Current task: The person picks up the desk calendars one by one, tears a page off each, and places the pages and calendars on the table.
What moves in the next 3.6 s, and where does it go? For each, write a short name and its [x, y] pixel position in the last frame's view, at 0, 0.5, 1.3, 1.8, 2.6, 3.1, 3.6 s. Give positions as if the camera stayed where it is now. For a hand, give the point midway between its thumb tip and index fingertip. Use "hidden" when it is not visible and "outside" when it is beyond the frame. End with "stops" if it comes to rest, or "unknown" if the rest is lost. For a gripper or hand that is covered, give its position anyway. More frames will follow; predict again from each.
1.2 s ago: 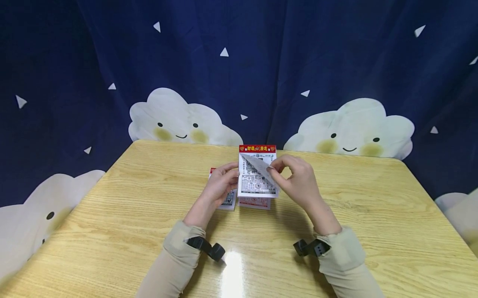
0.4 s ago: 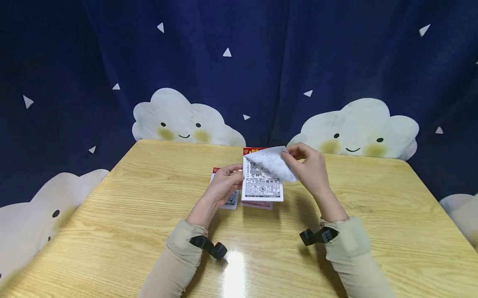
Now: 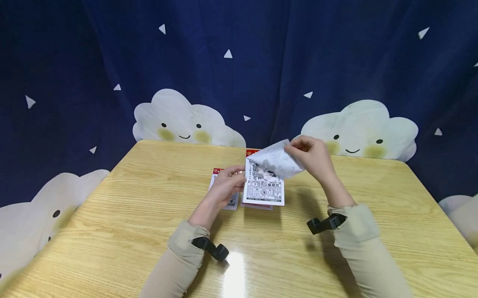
tear-off desk calendar with red header: [264, 180] [263, 176] [263, 176] [268, 183] [283, 194] [287, 194] [290, 194]
white calendar page with number 4: [278, 160] [283, 155] [304, 146] [322, 147] [330, 168] [318, 183] [323, 193]
left hand: [249, 174] [248, 173] [247, 173] [254, 179] [270, 188] [274, 189] [276, 188]
right hand: [290, 148] [300, 145] [326, 138] [343, 140] [342, 157] [328, 184] [323, 208]

